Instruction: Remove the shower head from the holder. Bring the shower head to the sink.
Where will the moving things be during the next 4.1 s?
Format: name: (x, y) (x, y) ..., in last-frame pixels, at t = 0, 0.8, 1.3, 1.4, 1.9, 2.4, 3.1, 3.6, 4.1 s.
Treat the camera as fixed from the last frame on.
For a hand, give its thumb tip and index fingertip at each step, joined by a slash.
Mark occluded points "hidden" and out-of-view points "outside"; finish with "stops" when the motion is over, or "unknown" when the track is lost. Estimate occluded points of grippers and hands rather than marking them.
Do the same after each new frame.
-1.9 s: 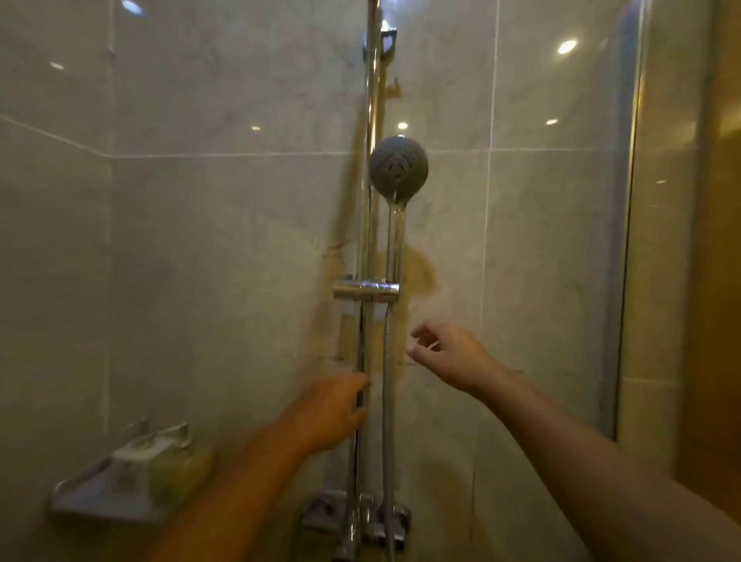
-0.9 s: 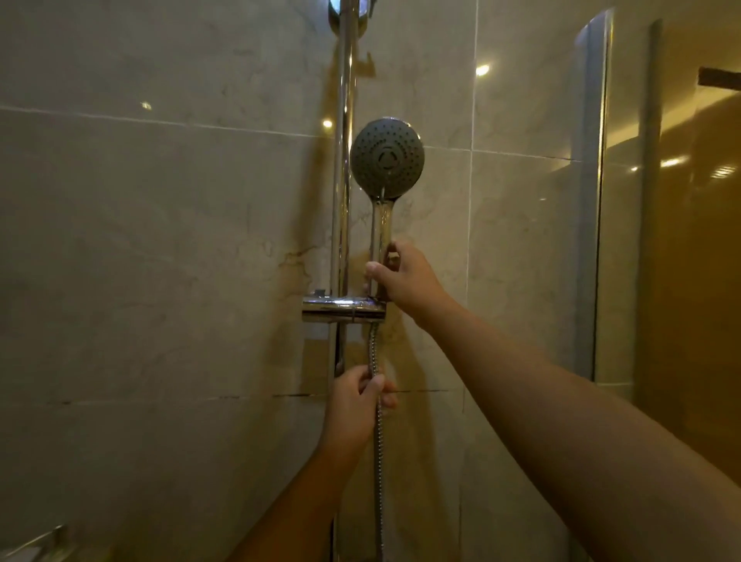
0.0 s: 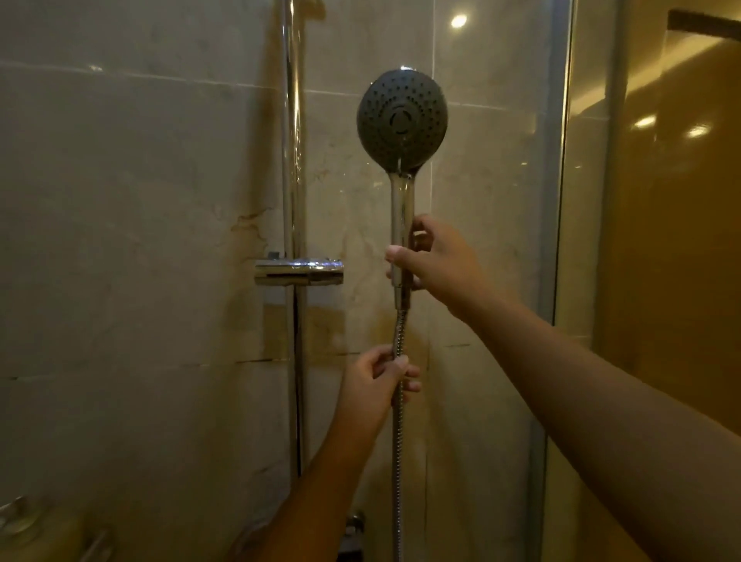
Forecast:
chrome handheld shower head: (402, 168) (439, 454) (500, 475) (505, 481) (490, 496) (456, 494) (451, 471) (442, 477) (426, 494)
flexible metal shower hose: (397, 475) outside outside outside outside outside outside outside outside
left hand: (401, 360)/(402, 350) outside outside outside outside outside outside outside outside
right hand: (387, 249)/(398, 233) (426, 533)/(429, 517) (527, 464)/(452, 471) (531, 460)/(453, 477) (511, 477)/(465, 509) (490, 464)/(443, 504) (437, 456)/(413, 477) (416, 513)/(433, 493) (429, 522)/(396, 501)

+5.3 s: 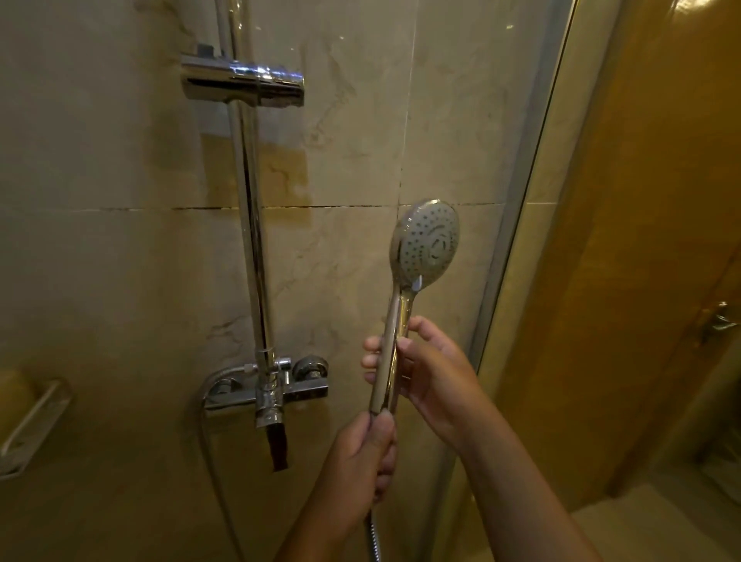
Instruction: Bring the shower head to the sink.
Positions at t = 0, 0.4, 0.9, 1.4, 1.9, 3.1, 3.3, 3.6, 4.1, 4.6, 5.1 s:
chrome handheld shower head: (408, 287) (409, 295) (403, 293) (408, 292) (390, 286) (379, 295) (378, 290) (377, 267) (377, 273) stops
flexible metal shower hose: (374, 542) (206, 490) (377, 532) (368, 545) (348, 552) (346, 539) (360, 545) (366, 541) (368, 536) (357, 537) (353, 529)
left hand: (390, 407)/(392, 437) (391, 407)/(390, 434) (392, 404)/(398, 431) (406, 413)/(391, 420) (375, 410)/(384, 420) (372, 401)/(371, 392) (374, 395)/(373, 385) (382, 389)/(385, 381) (387, 395)/(391, 388) (383, 392)/(387, 384) (380, 389)/(384, 383)
right hand: (391, 341)/(386, 327) (375, 339)/(399, 314) (384, 341)/(386, 326) (371, 339)/(388, 323) (370, 338)/(379, 312) (355, 320)/(361, 310) (355, 313)/(361, 306) (367, 300)/(367, 302) (354, 321)/(360, 309) (371, 315)/(367, 308) (364, 323)/(379, 302)

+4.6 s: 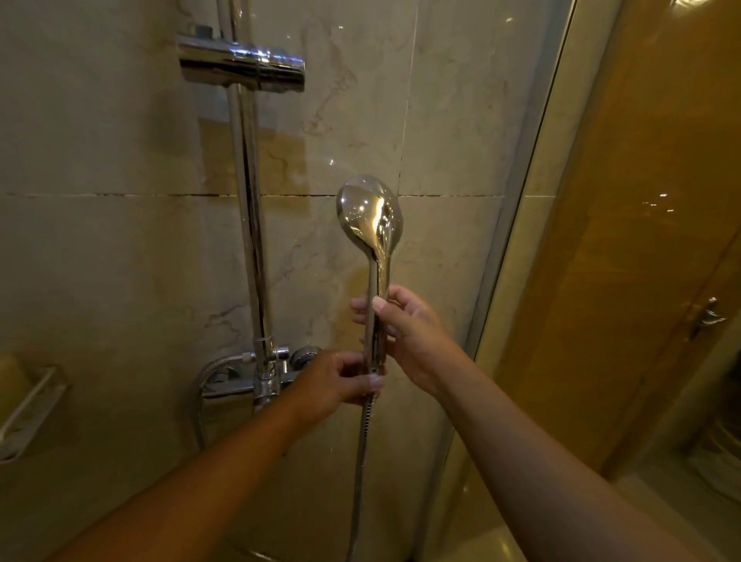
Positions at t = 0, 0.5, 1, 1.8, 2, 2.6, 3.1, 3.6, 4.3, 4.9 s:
chrome handheld shower head: (377, 256) (381, 260) (387, 244) (409, 247) (401, 248) (388, 233) (392, 230) (408, 234) (401, 244) (435, 249)
flexible metal shower hose: (354, 521) (351, 513) (368, 503) (355, 507) (364, 508) (362, 504) (357, 504) (366, 507) (363, 507) (368, 494)
left hand: (381, 380)/(385, 373) (378, 377)/(382, 372) (390, 365)/(396, 358) (390, 369)/(394, 365) (392, 373)/(393, 371) (393, 362)/(397, 355) (388, 359)/(392, 356) (399, 359)/(404, 357) (403, 347)/(409, 341) (397, 365)/(404, 355)
right hand: (370, 304)/(366, 298) (363, 312)/(377, 292) (373, 297)/(382, 285) (376, 289)/(389, 277) (368, 292)/(392, 281) (396, 272)/(386, 255) (385, 268)/(373, 272) (380, 267)/(391, 263) (409, 262)/(400, 244) (422, 273)/(412, 260)

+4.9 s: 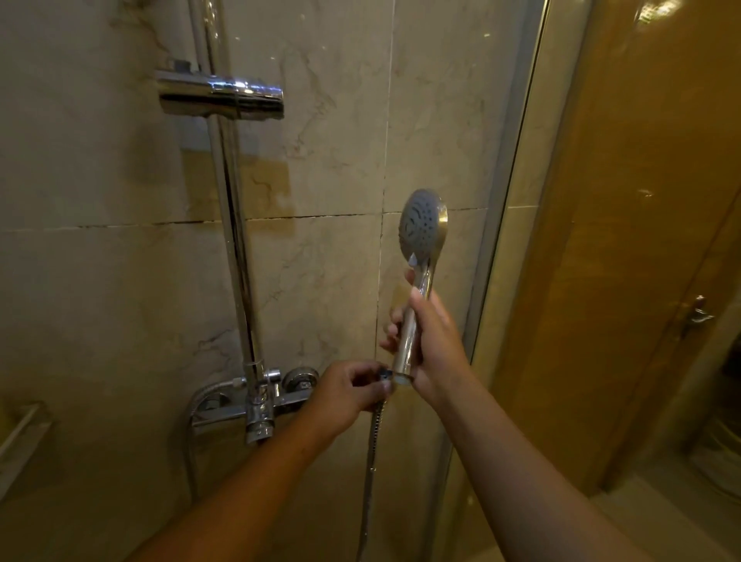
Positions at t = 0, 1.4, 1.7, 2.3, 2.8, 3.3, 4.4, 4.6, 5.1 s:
chrome handheld shower head: (421, 267) (417, 390) (409, 388) (381, 174) outside outside (376, 233) (375, 310) outside
flexible metal shower hose: (365, 521) outside outside (336, 410) (311, 278) (298, 283) (310, 349) stops
left hand: (389, 385)/(396, 374) (394, 408)/(396, 395) (384, 403)/(391, 397) (343, 317)/(350, 309) (306, 225)/(312, 212) (295, 253)/(301, 241) (305, 371)/(296, 349) (353, 437)/(336, 413) outside
right hand: (409, 291)/(399, 278) (384, 422)/(388, 425) (376, 417)/(379, 420) (344, 207)/(351, 206) (280, 19)/(293, 20) (259, 50)/(273, 60) (371, 246)/(349, 248) (363, 325)/(358, 328) outside

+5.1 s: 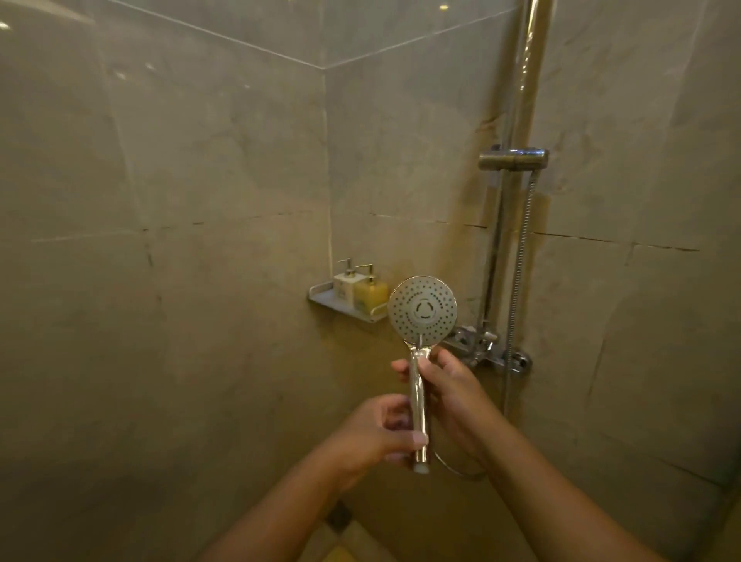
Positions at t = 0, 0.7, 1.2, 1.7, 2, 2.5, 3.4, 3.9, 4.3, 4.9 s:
chrome handheld shower head: (420, 350) (356, 421) (358, 433) (408, 448) (485, 508) outside hidden hidden hidden hidden
left hand: (426, 445)/(428, 414) (367, 544)/(376, 498) (361, 554)/(364, 510) (398, 560)/(398, 527) outside outside unknown
right hand: (418, 359)/(407, 357) (351, 456)/(345, 447) (347, 475)/(349, 466) (387, 481)/(395, 469) (474, 550)/(478, 546) outside unknown

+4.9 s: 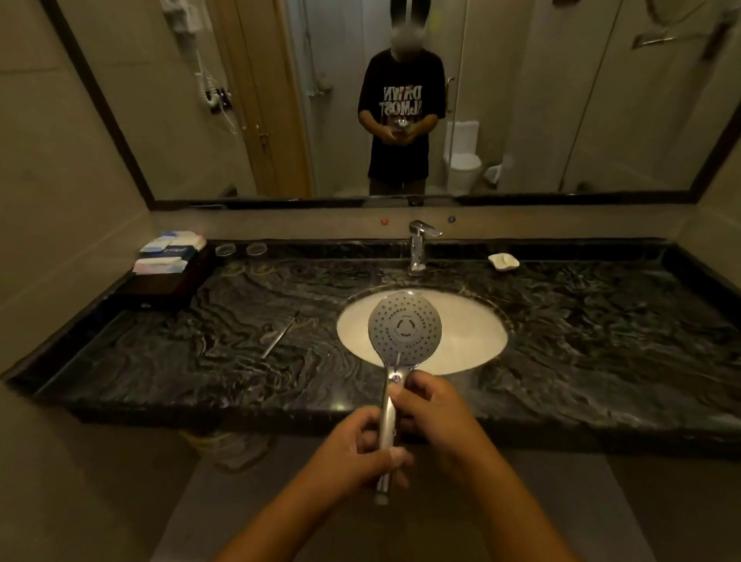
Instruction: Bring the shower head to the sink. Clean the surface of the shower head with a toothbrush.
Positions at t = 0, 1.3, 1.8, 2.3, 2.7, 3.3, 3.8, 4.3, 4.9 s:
chrome handheld shower head: (398, 369) (207, 322) (228, 306) (242, 298) (243, 292) (247, 290) (246, 295) (245, 296) (241, 297)
white toothbrush: (278, 338) (287, 333) (276, 288) (259, 294) (260, 292) (269, 280) (264, 284) (268, 280) (267, 289)
left hand: (407, 453)/(402, 425) (209, 337)/(214, 331) (231, 308)/(233, 311) (244, 299)/(247, 302) (245, 294)/(247, 297) (250, 291)/(254, 296) (249, 295)/(255, 299) (248, 298)/(251, 301) (244, 299)/(247, 300)
right hand: (388, 388)/(384, 389) (275, 333)/(290, 340) (277, 292)/(265, 298) (259, 291)/(263, 307) (261, 291)/(265, 305) (268, 278)/(270, 297) (266, 282)/(268, 298) (267, 279)/(268, 296) (266, 287)/(266, 304)

